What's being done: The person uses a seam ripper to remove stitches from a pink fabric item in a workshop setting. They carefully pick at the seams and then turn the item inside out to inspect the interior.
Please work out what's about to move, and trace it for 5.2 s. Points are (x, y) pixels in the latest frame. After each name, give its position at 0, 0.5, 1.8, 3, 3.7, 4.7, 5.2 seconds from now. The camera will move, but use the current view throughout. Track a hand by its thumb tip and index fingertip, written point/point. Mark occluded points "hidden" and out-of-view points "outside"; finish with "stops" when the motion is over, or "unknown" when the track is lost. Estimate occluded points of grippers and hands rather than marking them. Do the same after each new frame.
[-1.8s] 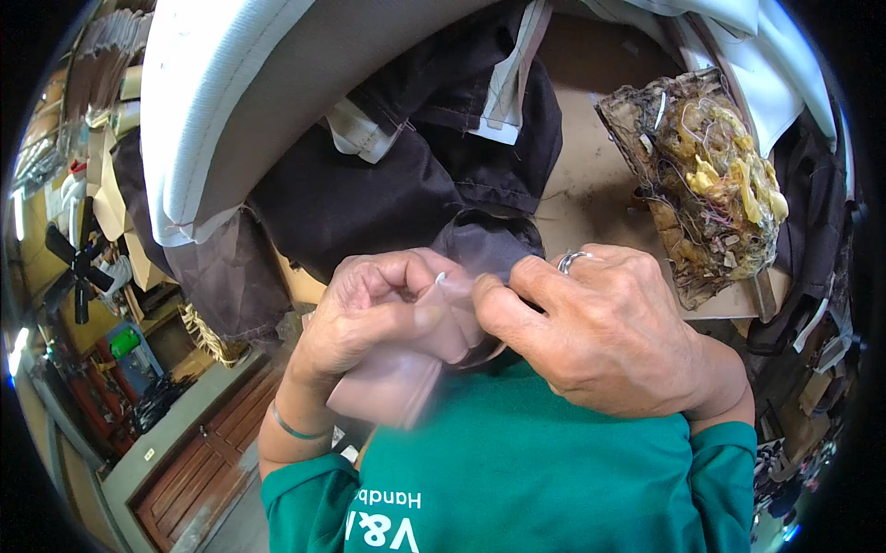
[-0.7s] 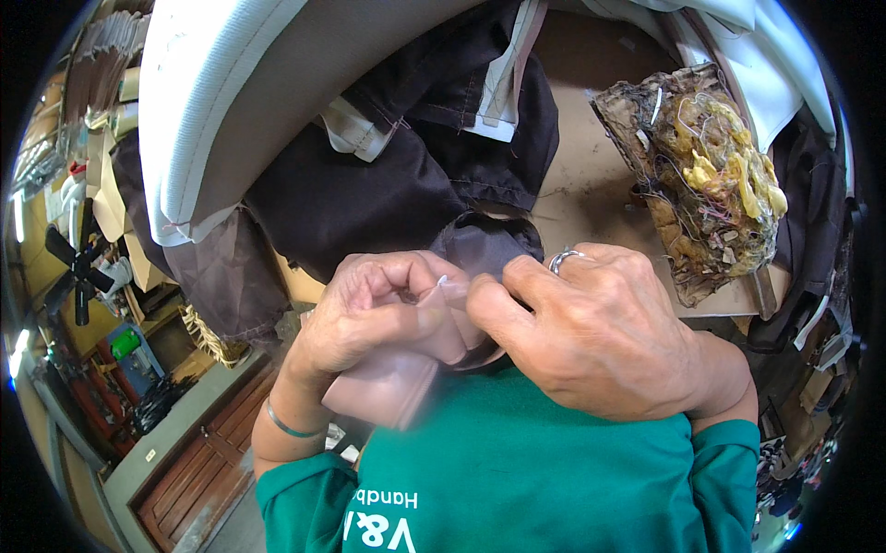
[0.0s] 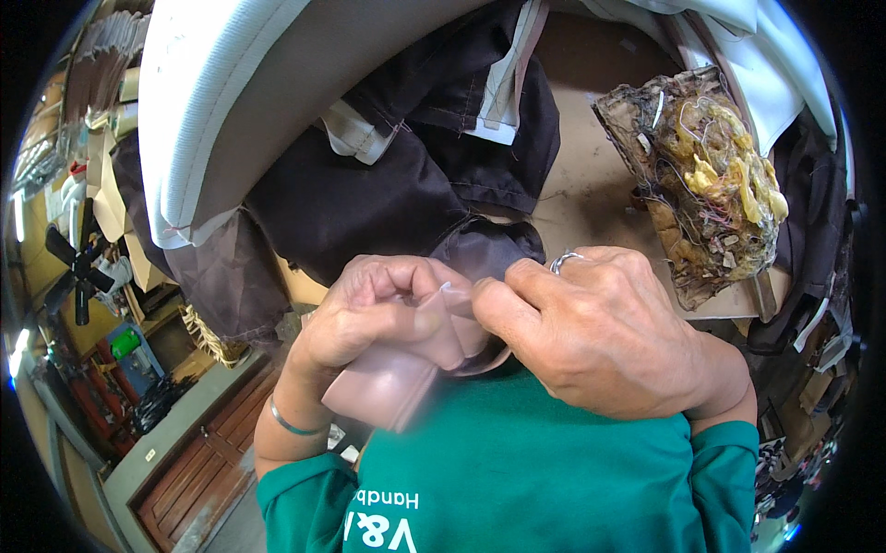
left hand: (428, 327)/(430, 322) (450, 312)/(444, 323) (447, 310)/(441, 320) (455, 311)/(447, 323) (447, 318)/(440, 323) (443, 314)/(443, 322) (451, 311)/(449, 312)

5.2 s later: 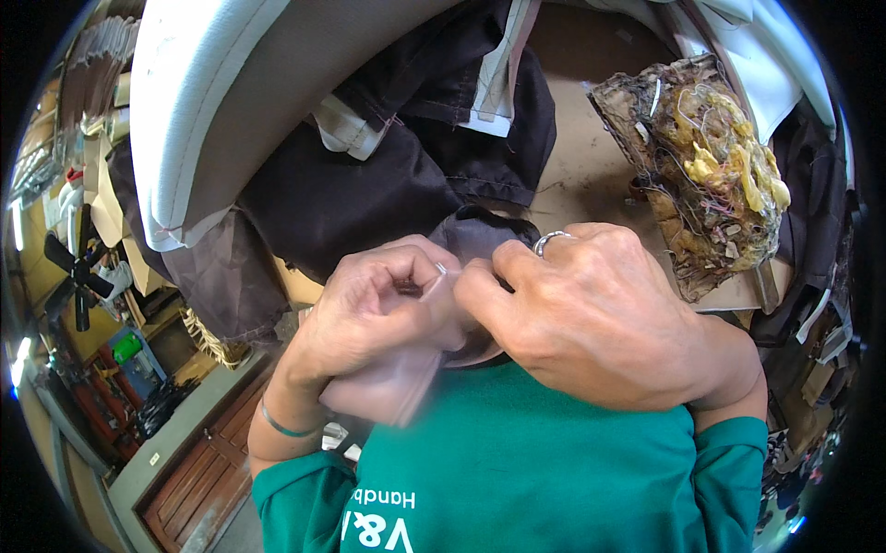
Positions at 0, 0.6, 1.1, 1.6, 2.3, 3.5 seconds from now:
black metal thread snips: hidden hidden (498, 293) (474, 266) hidden hidden
left hand: (445, 308)/(443, 310) (450, 317)/(442, 324) (444, 319)/(435, 324) (425, 312)/(436, 313) (430, 320)/(439, 320) (429, 329)/(431, 330)
right hand: (515, 312)/(516, 296) (520, 319)/(519, 303) (494, 313)/(476, 251) (465, 295)/(449, 249) (524, 340)/(480, 297) (525, 341)/(473, 292)

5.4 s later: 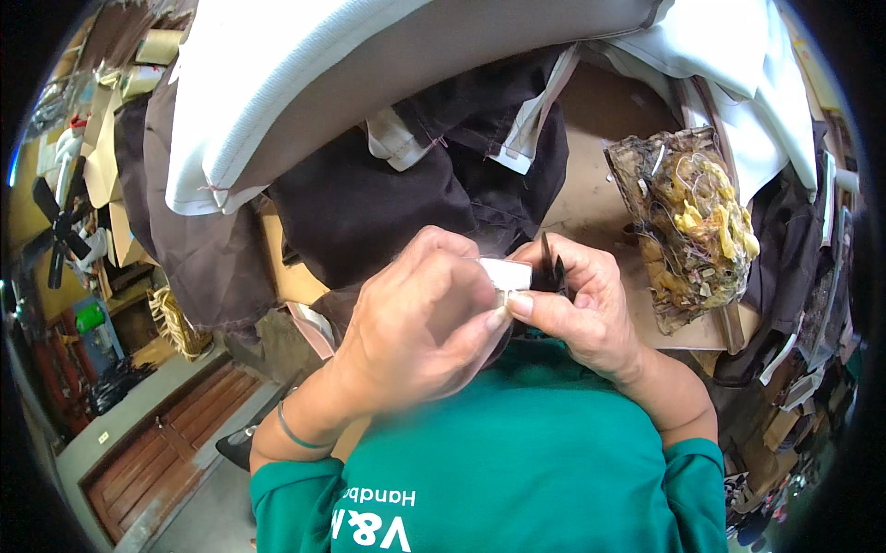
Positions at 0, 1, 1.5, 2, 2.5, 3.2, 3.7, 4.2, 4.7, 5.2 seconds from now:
black metal thread snips: (551, 274) (524, 289) (521, 289) (533, 285) (530, 288) (528, 286) (530, 287) (530, 287) (549, 282) (527, 286)
right hand: (513, 306)/(502, 286) (547, 309)/(533, 259) (540, 302)/(526, 255) (532, 306)/(518, 264) (527, 308)/(534, 269) (531, 303)/(538, 278) (539, 308)/(543, 272) (539, 309)/(541, 278) (543, 302)/(534, 284) (537, 309)/(539, 274)

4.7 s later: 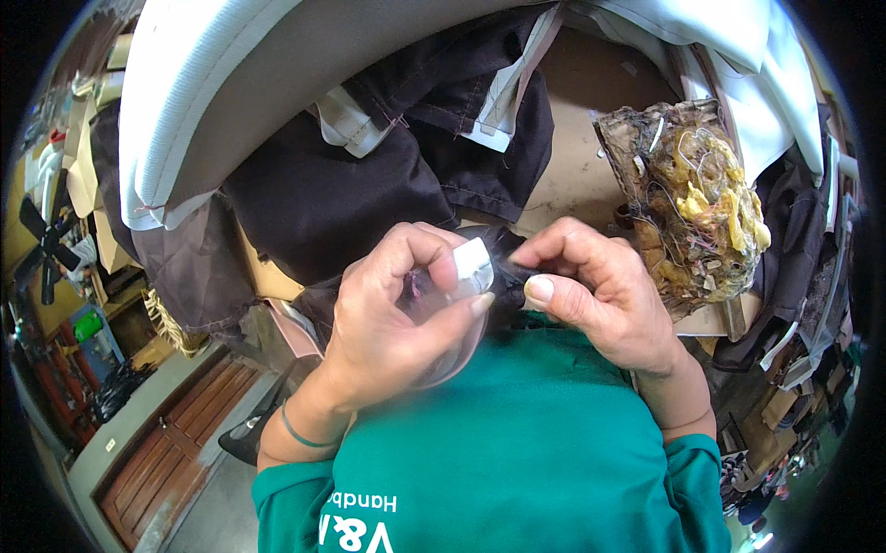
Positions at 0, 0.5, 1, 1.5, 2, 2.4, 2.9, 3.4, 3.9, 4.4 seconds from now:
pink fabric item with dark lining: (439, 297) (437, 297) (437, 298) (415, 286) (427, 288) (428, 296) (426, 278) (414, 306) (399, 312) (399, 317)
black metal thread snips: (533, 274) (508, 279) (541, 255) (484, 260) (463, 244) (437, 256) (452, 235) (443, 246) (455, 222) (462, 227)
left hand: (474, 305)/(445, 278) (477, 304)/(448, 277) (477, 305)/(444, 279) (421, 300)/(396, 277) (409, 285)/(398, 273) (421, 274)/(415, 258) (415, 291)/(403, 262) (378, 279)/(388, 252) (402, 276)/(393, 268) (402, 275)/(408, 289)
right hand: (526, 297)/(516, 276) (521, 302)/(521, 266) (522, 279)/(525, 224) (456, 300)/(442, 231) (449, 277)/(426, 201) (438, 266)/(419, 202) (440, 259)/(433, 166) (427, 267)/(422, 178) (436, 244)/(435, 139) (441, 263)/(423, 191)

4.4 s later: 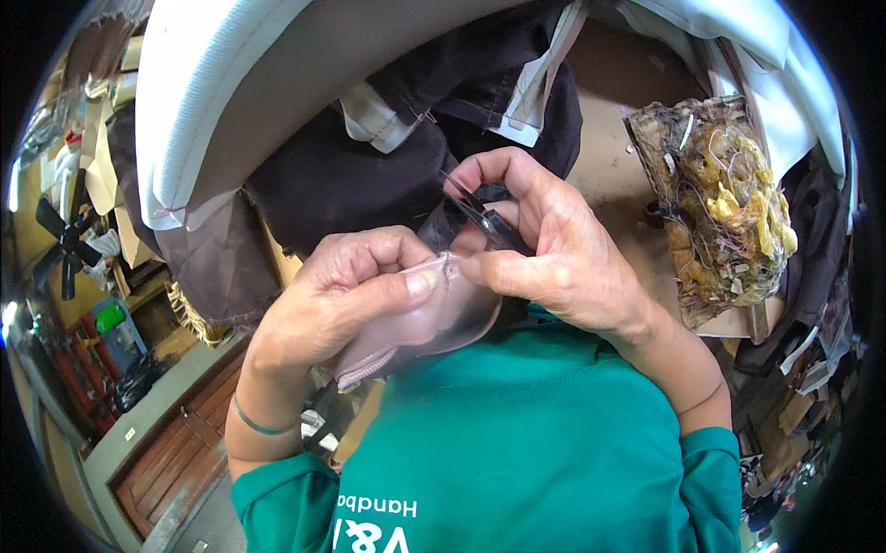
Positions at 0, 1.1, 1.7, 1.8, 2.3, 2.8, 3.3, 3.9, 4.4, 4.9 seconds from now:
pink fabric item with dark lining: (429, 315) (442, 317) (446, 322) (447, 322) (440, 321) (438, 324) (435, 318) (434, 316) (432, 315) (416, 311)
black metal thread snips: (493, 225) hidden hidden hidden hidden hidden (505, 286) (479, 244) (488, 239) (493, 223)
left hand: (433, 273)/(438, 287) (456, 286)/(455, 292) (456, 288)/(457, 290) (458, 291)/(458, 294) (449, 283)/(453, 294) (452, 282)/(451, 295) (431, 283)/(439, 289) (413, 276)/(408, 261) (429, 274)/(426, 268) (421, 262)/(429, 257)
right hand: (472, 262)/(454, 188) (529, 318)/(512, 270) (534, 317)/(505, 272) (538, 315)/(506, 273) (536, 312)/(505, 266) (528, 316)/(499, 275) (533, 312)/(511, 254) (461, 271)/(451, 218) (465, 279)/(451, 265) (457, 258)/(457, 200)

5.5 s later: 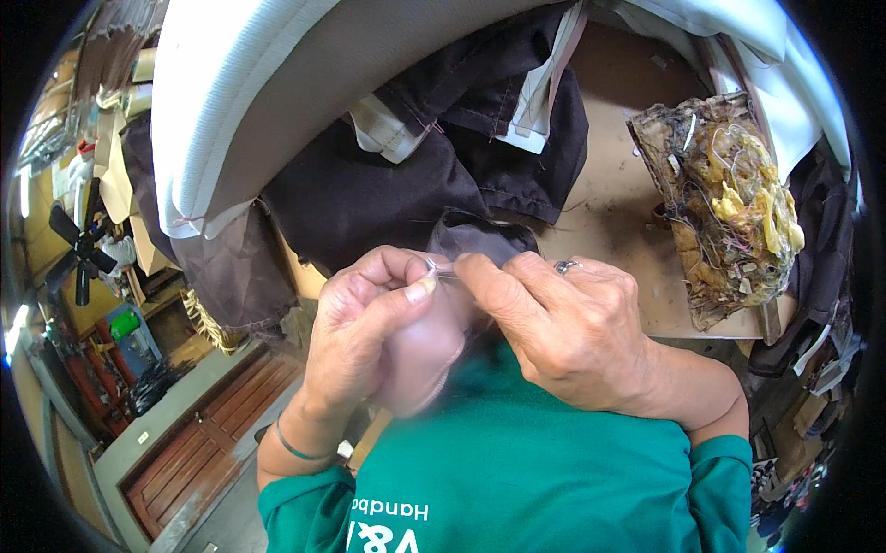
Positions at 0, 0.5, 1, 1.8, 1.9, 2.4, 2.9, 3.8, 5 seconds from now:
pink fabric item with dark lining: (426, 339) (430, 342) (417, 337) (433, 422) (434, 410) (434, 379) (440, 358) (452, 363) (462, 372)
black metal thread snips: (454, 278) (451, 281) (481, 292) (492, 358) (487, 346) (498, 269) (524, 269) (461, 306) (464, 307)
left hand: (420, 287)/(430, 277) (428, 294)/(435, 282) (403, 298)/(404, 291) (451, 380)/(429, 358) (445, 361)/(429, 346) (434, 339)/(422, 335) (423, 330)/(425, 327) (443, 332)/(439, 325) (454, 336)/(446, 332)
right hand: (501, 315)/(478, 264) (500, 319)/(483, 269) (494, 321)/(480, 265) (491, 384)/(486, 330) (491, 372)/(488, 319) (470, 307)/(473, 278) (495, 305)/(492, 212) (521, 335)/(488, 273) (523, 342)/(498, 284)

